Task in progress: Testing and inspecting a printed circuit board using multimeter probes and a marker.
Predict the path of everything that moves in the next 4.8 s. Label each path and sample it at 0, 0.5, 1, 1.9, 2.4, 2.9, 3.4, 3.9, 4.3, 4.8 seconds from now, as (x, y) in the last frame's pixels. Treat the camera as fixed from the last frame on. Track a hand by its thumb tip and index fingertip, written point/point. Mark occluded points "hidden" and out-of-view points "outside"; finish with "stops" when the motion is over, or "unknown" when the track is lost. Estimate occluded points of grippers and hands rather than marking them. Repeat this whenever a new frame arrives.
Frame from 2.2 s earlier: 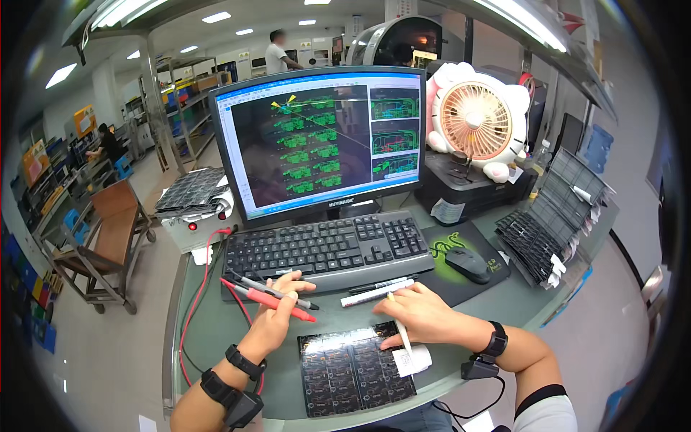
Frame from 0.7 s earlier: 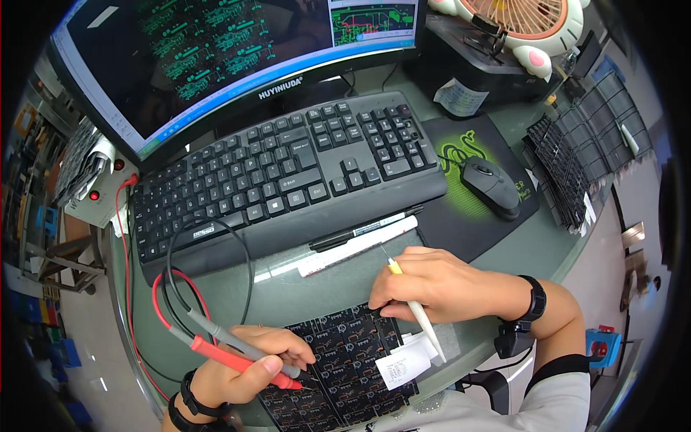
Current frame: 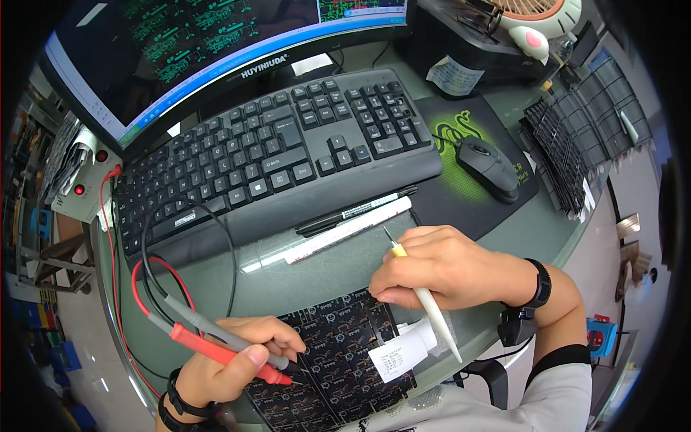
red multimeter probe: (227, 356) (225, 354) (228, 345) (162, 336) (169, 337) (166, 291) (201, 306) (211, 313) (225, 318) (210, 318)
grey multimeter probe: (225, 336) (222, 333) (225, 321) (166, 323) (161, 321) (174, 278) (197, 284) (198, 285) (205, 291) (201, 294)
white craft knife with yellow collar: (426, 299) (428, 298) (428, 297) (392, 180) (403, 257) (407, 308) (387, 306) (388, 305) (390, 312) (418, 261)
white paint marker: (349, 230) (349, 230) (349, 230) (349, 230) (349, 230) (349, 230) (349, 230) (349, 230) (349, 230) (339, 219)
black circuit board panel with paper tag: (329, 364) (329, 366) (321, 370) (321, 420) (300, 375) (338, 361) (335, 363) (337, 359) (337, 361) (334, 373)
left hand: (269, 345)/(298, 347) (267, 344)/(296, 346) (270, 334)/(297, 341) (153, 314)/(229, 349) (149, 300)/(207, 334) (170, 263)/(209, 277) (250, 299)/(244, 285) (263, 311)/(248, 298) (277, 319)/(257, 307) (247, 312)/(269, 326)
right hand: (385, 301)/(388, 288) (385, 300)/(387, 286) (382, 294)/(382, 281) (285, 174)/(274, 178) (255, 326)/(226, 296) (352, 313)/(350, 298) (357, 313)/(351, 294) (359, 311)/(359, 298) (360, 318)/(364, 302) (380, 240)/(354, 213)

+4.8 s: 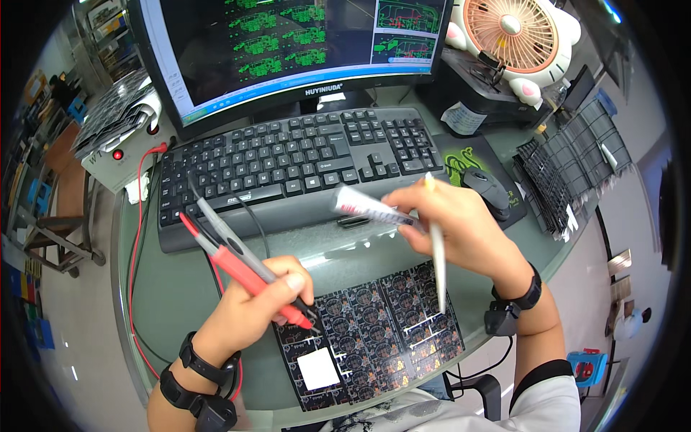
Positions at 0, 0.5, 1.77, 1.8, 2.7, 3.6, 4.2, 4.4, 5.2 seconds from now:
red multimeter probe: (256, 284) (271, 336) (287, 391) (287, 391) (223, 318) (193, 300) (251, 362) (262, 343) (341, 346)
grey multimeter probe: (253, 260) (280, 313) (294, 369) (294, 369) (226, 302) (189, 283) (258, 347) (273, 328) (358, 333)
white craft knife with yellow collar: (437, 246) (431, 311) (394, 319) (392, 320) (422, 384) (415, 394) (538, 305) (516, 329) (452, 347)
white paint marker: (380, 212) (387, 258) (391, 296) (390, 301) (406, 367) (398, 375) (534, 242) (508, 278) (432, 307)
black circuit board panel with paper tag: (369, 337) (380, 359) (356, 335) (357, 335) (367, 339) (368, 338) (430, 291) (396, 326) (372, 375)
left hand: (298, 278)/(309, 299) (328, 357)/(342, 371) (331, 402)/(334, 404) (332, 402)/(334, 403) (224, 285)/(281, 339) (181, 260)/(232, 298) (255, 333)/(345, 358) (263, 313)/(334, 346) (383, 353)/(359, 375)
right hand: (408, 231)/(394, 205) (346, 305)/(352, 283) (347, 317)/(363, 301) (347, 319)/(363, 302) (392, 390)/(397, 367) (401, 379)/(393, 379) (512, 229)/(515, 226) (485, 272)/(483, 260) (409, 330)/(422, 316)

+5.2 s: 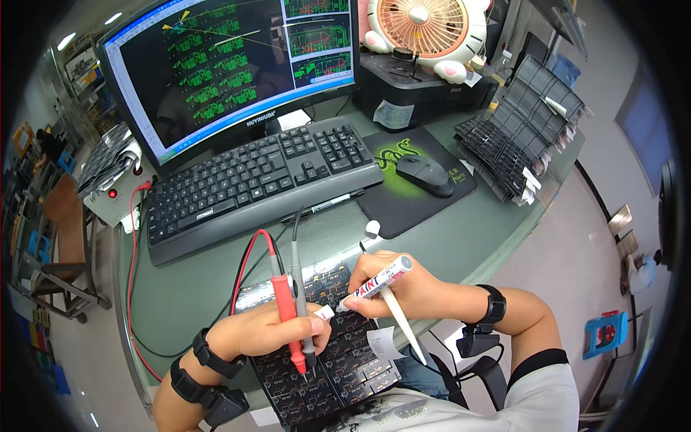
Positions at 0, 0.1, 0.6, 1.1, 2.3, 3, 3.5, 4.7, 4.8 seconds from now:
red multimeter probe: (288, 320) (289, 320) (287, 321) (289, 319) (293, 322) (296, 326) (297, 329) (234, 278) (261, 285)
grey multimeter probe: (301, 308) (302, 308) (300, 309) (303, 309) (307, 312) (309, 314) (310, 316) (241, 268) (263, 264)
white craft knife with yellow collar: (399, 318) (404, 313) (428, 282) (413, 291) (416, 327) (411, 330) (412, 330) (479, 130) (460, 127)
white paint marker: (376, 283) (382, 279) (383, 259) (362, 274) (343, 247) stops
black circuit board panel with paper tag: (322, 348) (322, 345) (321, 346) (322, 347) (320, 339) (319, 341) (321, 341) (406, 100) (403, 104)
left hand: (323, 322)/(313, 351) (322, 322)/(313, 351) (319, 323)/(312, 353) (320, 322)/(317, 347) (325, 328)/(313, 355) (329, 330)/(314, 357) (328, 332)/(312, 357) (262, 264)/(283, 292) (288, 275)/(301, 299)
right hand: (350, 303)/(363, 290) (355, 301)/(367, 287) (365, 277)/(368, 267) (347, 290)/(348, 289) (373, 329)/(377, 317) (374, 328)/(386, 321) (373, 327)/(385, 320) (456, 102)/(459, 111) (443, 106)/(447, 114)

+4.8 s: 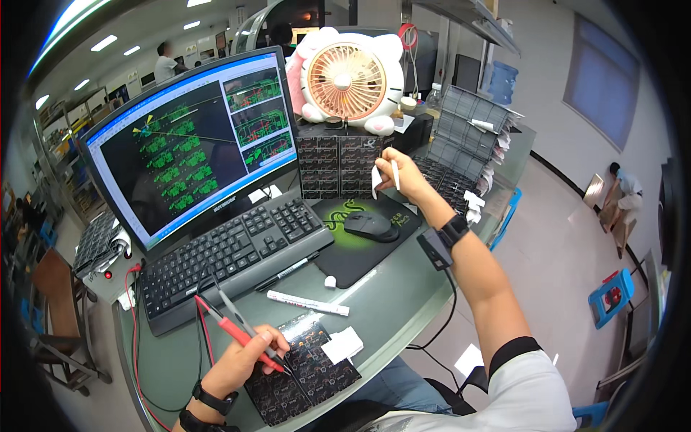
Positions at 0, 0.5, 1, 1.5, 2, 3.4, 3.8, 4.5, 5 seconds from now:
red multimeter probe: (246, 341) (249, 345) (253, 345) (254, 350) (257, 353) (249, 339) (253, 337) (208, 322) (206, 317)
grey multimeter probe: (245, 325) (250, 331) (255, 335) (249, 340) (252, 339) (241, 323) (248, 323) (197, 309) (197, 305)
white craft knife with yellow collar: (395, 174) (393, 178) (423, 164) (351, 236) (350, 233) (309, 221) (308, 222) (317, 296) (315, 316)
black circuit board panel with paper tag: (302, 372) (302, 372) (302, 372) (302, 372) (302, 372) (302, 372) (302, 372) (302, 372) (286, 362)
left hand: (266, 331)/(282, 349) (274, 337)/(285, 352) (284, 343)/(290, 341) (286, 346)/(291, 344) (290, 353)/(287, 348) (278, 337)/(277, 337) (280, 336)/(281, 337) (223, 306)/(238, 313) (213, 303)/(227, 305)
right hand: (376, 160)/(381, 166) (379, 168)/(383, 171) (405, 139)/(403, 144) (320, 230)/(324, 226) (321, 231)/(326, 226) (293, 209)/(295, 207) (290, 215)/(290, 213) (302, 307)/(300, 295) (315, 346)/(291, 311)

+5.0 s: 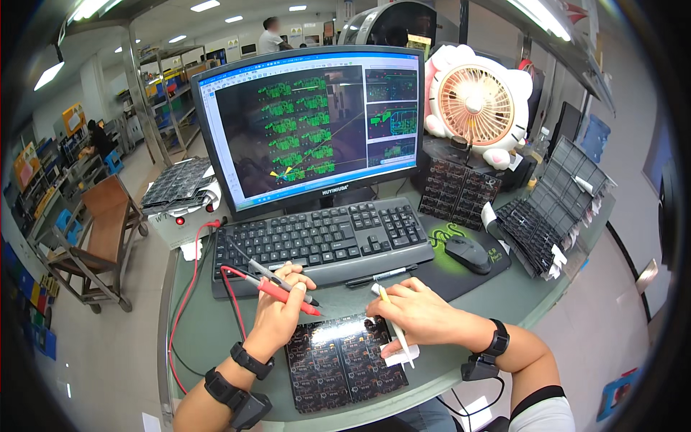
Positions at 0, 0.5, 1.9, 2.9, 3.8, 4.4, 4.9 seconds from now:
red multimeter probe: (284, 296) (273, 295) (292, 312) (310, 329) (312, 339) (322, 345) (324, 348)
grey multimeter probe: (279, 281) (270, 282) (390, 289) (416, 315) (422, 312) stops
white craft knife with yellow collar: (396, 326) (396, 321) (426, 284) (423, 331) stops
black circuit board panel with paper tag: (345, 362) (346, 359) (326, 340) (327, 331) stops
left hand: (298, 285)/(309, 290) (289, 282)/(308, 288) (309, 296)/(326, 324) (336, 316)/(343, 342) (346, 337)/(344, 333) (353, 354)/(341, 348) (355, 357)/(344, 350)
right hand: (385, 355)/(375, 315) (384, 347)/(373, 308) (365, 294)/(386, 287) (388, 346)/(398, 333) (391, 343)/(404, 334) stops

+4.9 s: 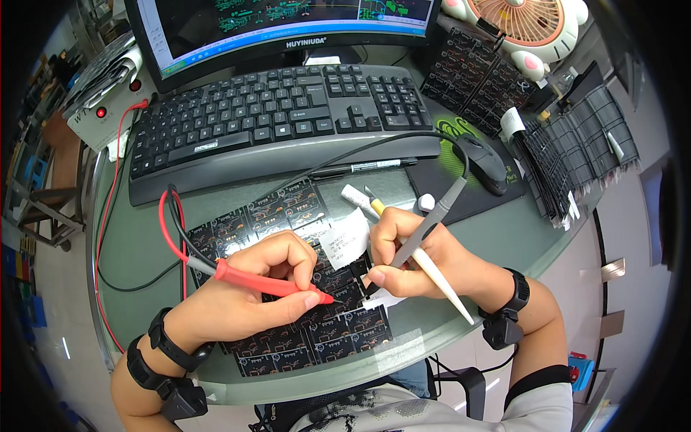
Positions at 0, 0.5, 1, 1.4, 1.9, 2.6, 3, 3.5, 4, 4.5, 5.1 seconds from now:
red multimeter probe: (268, 285) (269, 288) (269, 282) (292, 320) (201, 226) hidden hidden (165, 247) (180, 270) (201, 295) (209, 300)
grey multimeter probe: (422, 232) (420, 233) (422, 231) (354, 289) (201, 197) hidden hidden (161, 224) (173, 247) (188, 260) (198, 264)
white craft knife with yellow collar: (426, 264) (425, 265) (426, 262) (412, 296) (382, 331) (267, 179) (348, 193) (409, 186) (404, 185) stops
black circuit board panel with paper tag: (275, 257) (275, 258) (274, 258) (260, 270) (239, 284) (89, 235) (190, 263) (316, 247) (328, 251) (327, 257) (329, 259)
left hand: (316, 301)/(299, 290) (320, 306)/(301, 293) (317, 304)/(302, 284) (334, 353)/(346, 316) (218, 204)/(234, 232) (68, 183)/(94, 182) (97, 160)/(177, 156) (170, 211)/(205, 247) (214, 262)/(218, 259) (244, 308)/(240, 286) (249, 312)/(249, 291)
right hand: (369, 279)/(394, 261) (368, 281)/(393, 263) (369, 279)/(388, 263) (350, 315)/(352, 291) (314, 347)/(334, 326) (234, 166)/(238, 160) (262, 183)/(269, 179) (360, 170)/(366, 171) (368, 177)/(383, 165) stops

